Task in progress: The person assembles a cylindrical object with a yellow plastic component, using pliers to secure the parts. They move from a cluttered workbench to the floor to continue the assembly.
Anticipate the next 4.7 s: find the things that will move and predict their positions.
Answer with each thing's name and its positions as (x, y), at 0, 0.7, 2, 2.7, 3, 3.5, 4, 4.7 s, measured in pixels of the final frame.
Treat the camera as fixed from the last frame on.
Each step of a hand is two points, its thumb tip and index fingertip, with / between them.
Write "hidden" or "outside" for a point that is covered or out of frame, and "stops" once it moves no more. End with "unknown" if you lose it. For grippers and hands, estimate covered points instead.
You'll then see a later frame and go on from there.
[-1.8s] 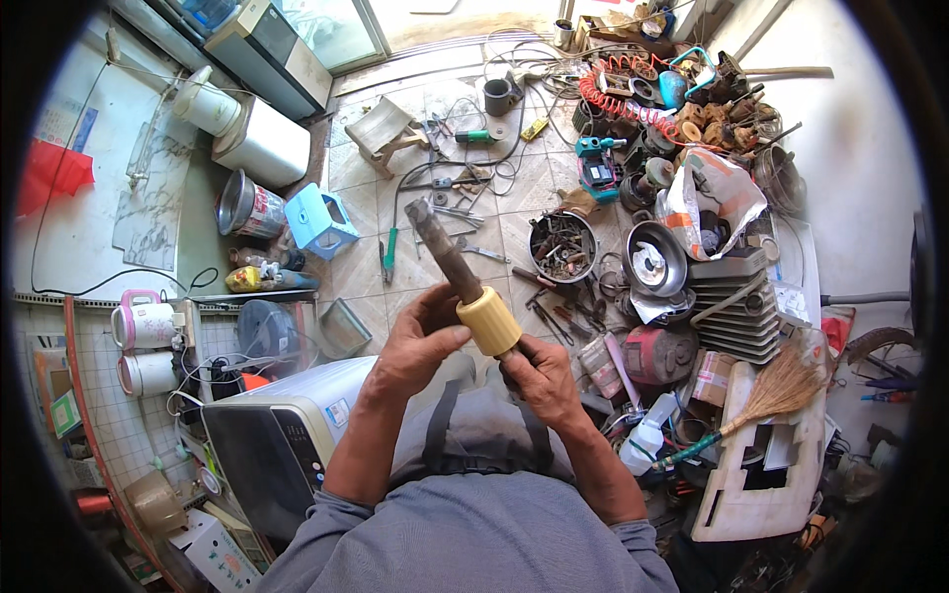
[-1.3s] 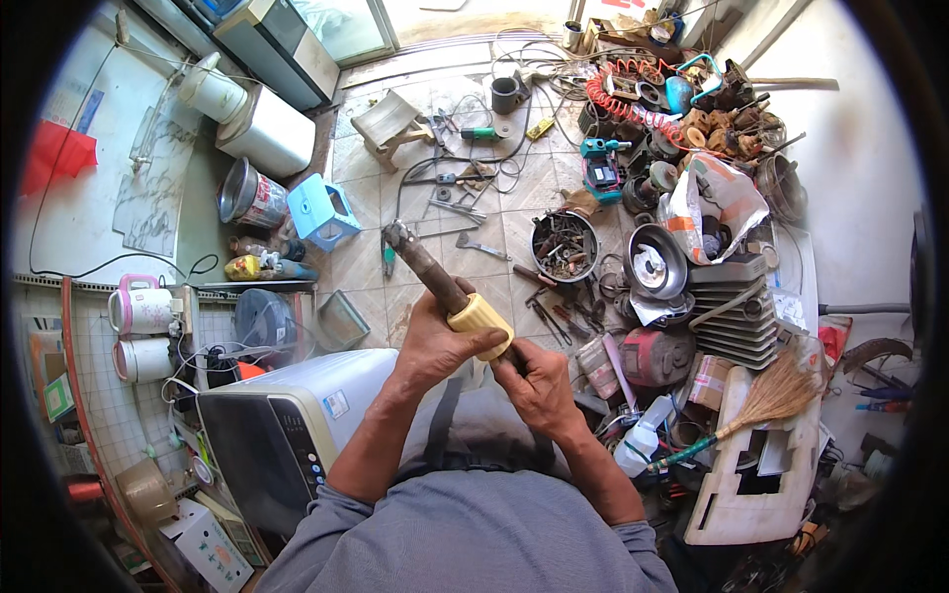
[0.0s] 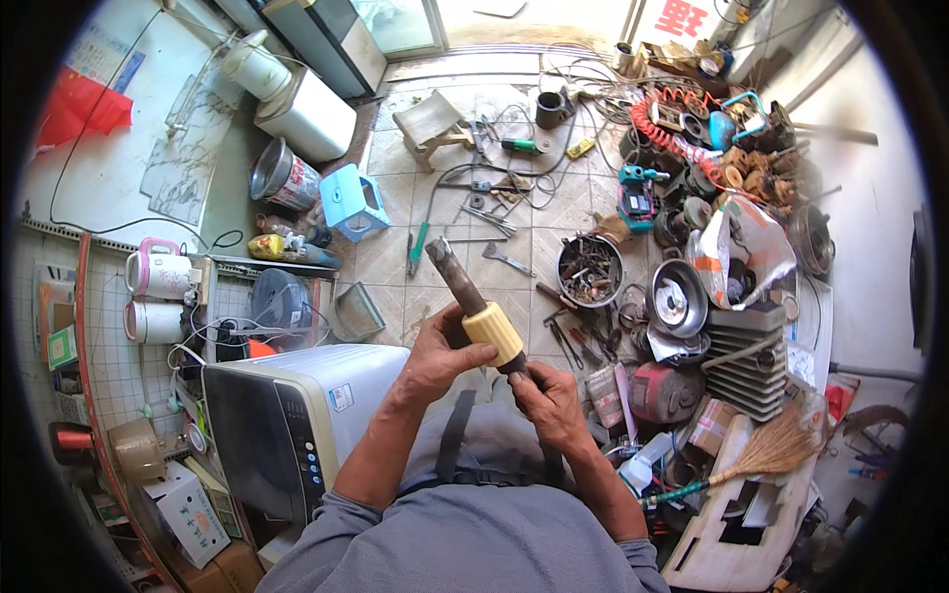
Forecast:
metal pole with yellow plastic collar: (486, 323) (426, 230) (436, 181) (462, 188) (478, 202) (454, 189) (467, 194) (414, 230)
left hand: (494, 351)/(493, 303) (402, 219)/(413, 182) (388, 152)/(410, 125) (444, 172)/(462, 150) (469, 196)/(481, 160) (435, 172)/(448, 156) (469, 212)/(481, 195) (427, 226)/(442, 223)
right hand: (511, 379)/(515, 391) (460, 301)/(466, 313) (474, 247)/(481, 229) (488, 243)/(481, 263) (492, 244)/(487, 251) (479, 239)/(486, 265) (479, 239)/(490, 249) (440, 270)/(454, 256)

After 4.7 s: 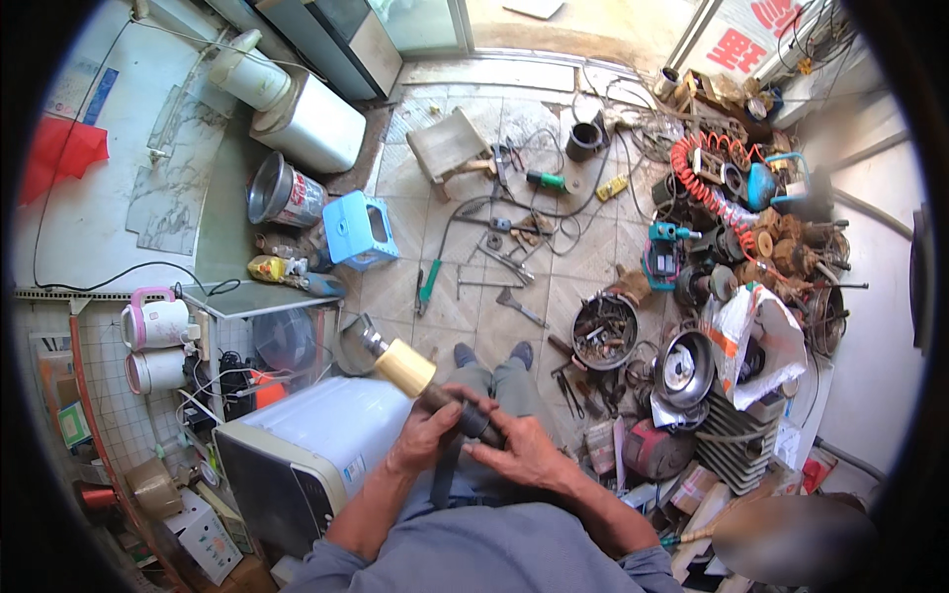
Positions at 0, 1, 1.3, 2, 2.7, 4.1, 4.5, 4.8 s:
metal pole with yellow plastic collar: (437, 397) (316, 252) (291, 204) (326, 144) outside outside outside outside
white square fan base with tube: (534, 6) (534, 6) (534, 6) (534, 6) (534, 6) (533, 4) (545, 7) (557, 30)
left hand: (454, 408)/(469, 392) (317, 237)/(328, 245) (295, 192)/(301, 199) (332, 144)/(329, 152) outside/(419, 3) outside outside outside
right hand: (467, 451)/(479, 419) (530, 370)/(548, 377) (525, 305)/(541, 315) (515, 241)/(521, 260) (578, 39)/(577, 48) outside outside outside

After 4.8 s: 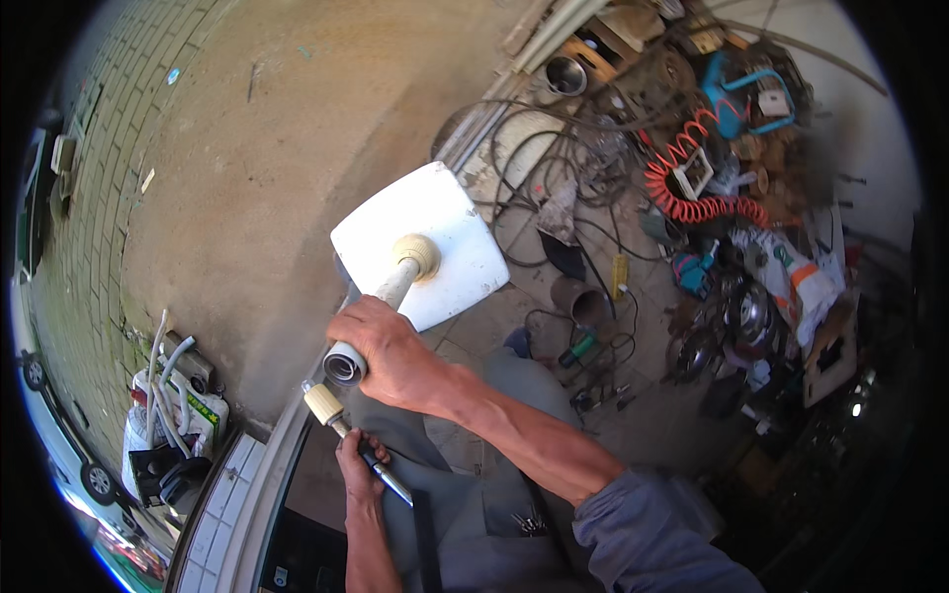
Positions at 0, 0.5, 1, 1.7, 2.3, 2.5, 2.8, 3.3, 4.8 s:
metal pole with yellow plastic collar: (351, 437) (353, 436) (373, 429) (454, 397) (472, 403) (454, 411) (456, 443) (475, 461) (517, 431)
white square fan base with tube: (415, 258) (518, 348) (494, 356) (521, 341) (519, 340) (517, 340) (522, 353) (526, 387) (528, 408)
left hand: (354, 430)/(362, 438) (354, 425)/(361, 434) (374, 420)/(381, 430) (459, 393)/(458, 403) (479, 403)/(476, 413) (459, 413)/(462, 420) (454, 444)/(463, 443) (476, 459)/(481, 453) (513, 436)/(527, 416)
right hand: (349, 360)/(340, 343) (489, 434)/(491, 421) (489, 433)/(492, 421) (517, 413)/(521, 400) (525, 425)/(524, 408) (526, 416)/(526, 405) (522, 408)/(527, 401) (535, 398)/(541, 383) (535, 450)/(546, 429)

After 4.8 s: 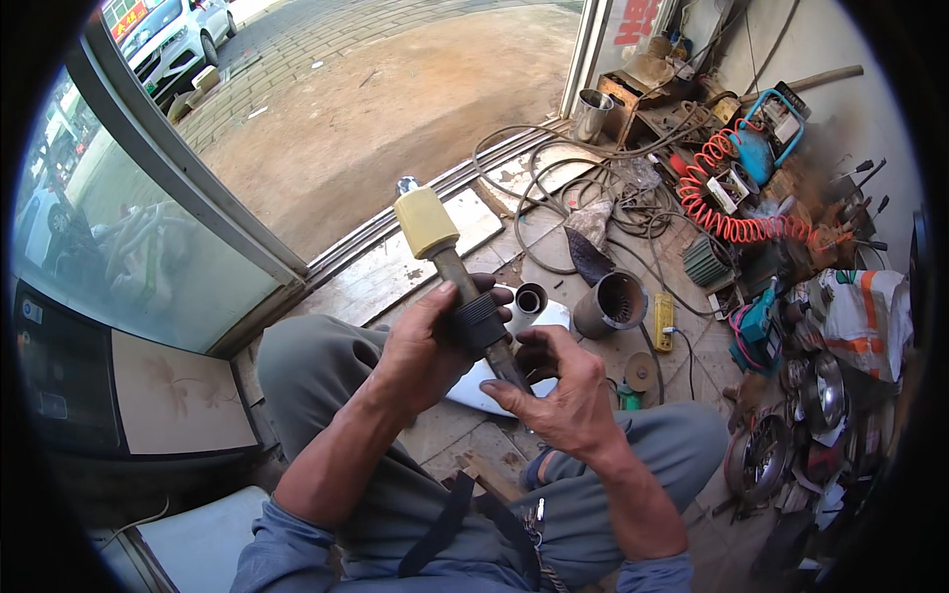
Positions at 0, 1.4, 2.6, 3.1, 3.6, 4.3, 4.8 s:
metal pole with yellow plastic collar: (460, 282) (576, 191) (562, 214) (549, 221) (546, 224) (551, 230) (551, 235)
left hand: (447, 278)/(490, 279) (579, 224)/(591, 199) (557, 272)/(563, 249) (547, 288)/(553, 264) (547, 292)/(554, 265) (548, 300)/(554, 267) (543, 302)/(548, 275)
right hand: (487, 382)/(524, 340) (552, 261)/(551, 232) (572, 295)/(567, 266) (579, 293)/(575, 267) (571, 298)/(572, 265) (540, 294)/(549, 254) (544, 297)/(548, 275)

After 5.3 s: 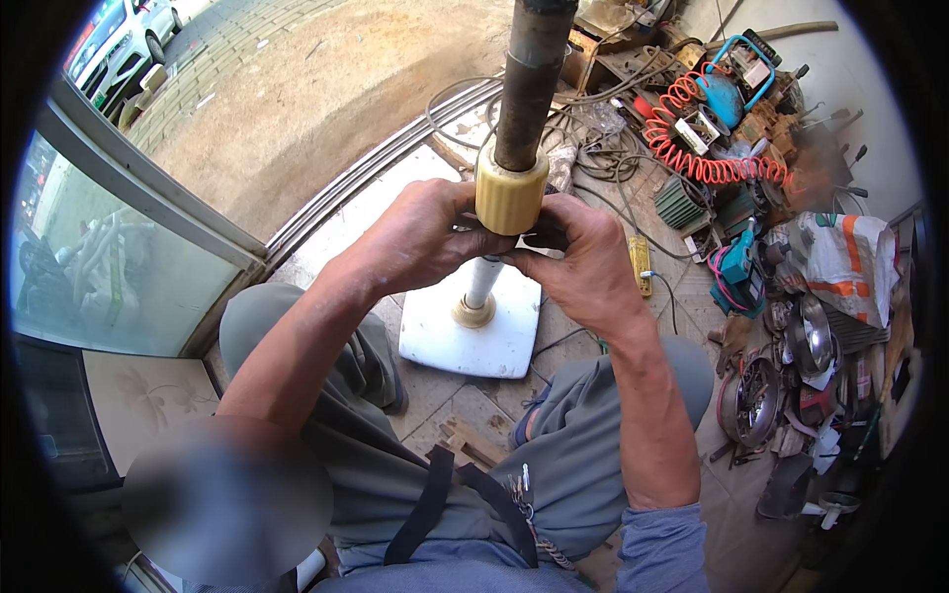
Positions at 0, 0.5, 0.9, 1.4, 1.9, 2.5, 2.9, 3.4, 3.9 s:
metal pole with yellow plastic collar: (512, 175) (513, 176) (511, 175) (515, 173) (529, 172) (536, 188) (537, 193) (532, 184) (517, 190)
left hand: (510, 245)/(512, 217) (510, 246)/(511, 219) (506, 262)/(510, 226) stops
right hand: (503, 250)/(510, 214) (502, 248)/(515, 215) (513, 254)/(520, 216) (566, 209)/(561, 173) (489, 213)/(507, 150) (504, 232)/(512, 177) (503, 227)/(514, 179) (490, 210)/(508, 168) (488, 227)/(496, 172)

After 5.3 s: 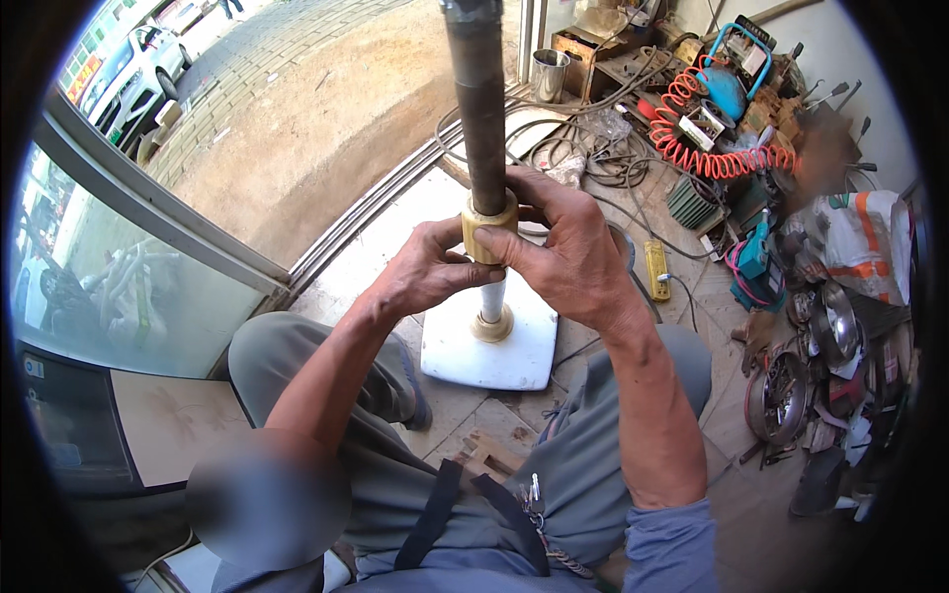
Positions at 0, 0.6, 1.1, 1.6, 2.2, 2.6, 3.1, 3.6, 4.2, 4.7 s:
metal pole with yellow plastic collar: (488, 200) (520, 151) (527, 200) (556, 159) (564, 174) (573, 196) (578, 214) (576, 230) (540, 163) (534, 183)
white square fan base with tube: (491, 323) (491, 323) (491, 323) (491, 323) (491, 323) (476, 317) (475, 309) (467, 303) (466, 333) (466, 333)
left hand: (501, 273)/(505, 241) (512, 275)/(515, 233) (518, 275)/(522, 232) (534, 281)/(530, 232) (551, 264)/(542, 229) (556, 275)/(539, 249) (556, 278)/(550, 237) (556, 283)/(546, 250) (514, 274)/(514, 221) (523, 263)/(517, 231)
right hand: (482, 234)/(486, 179) (478, 160)/(507, 96) (486, 249)/(508, 209) (485, 162)/(508, 115) (490, 180)/(490, 159) (477, 214)/(498, 175) (487, 232)/(509, 193) (489, 247)/(514, 205) (469, 177)/(503, 167) (477, 212)/(504, 185)

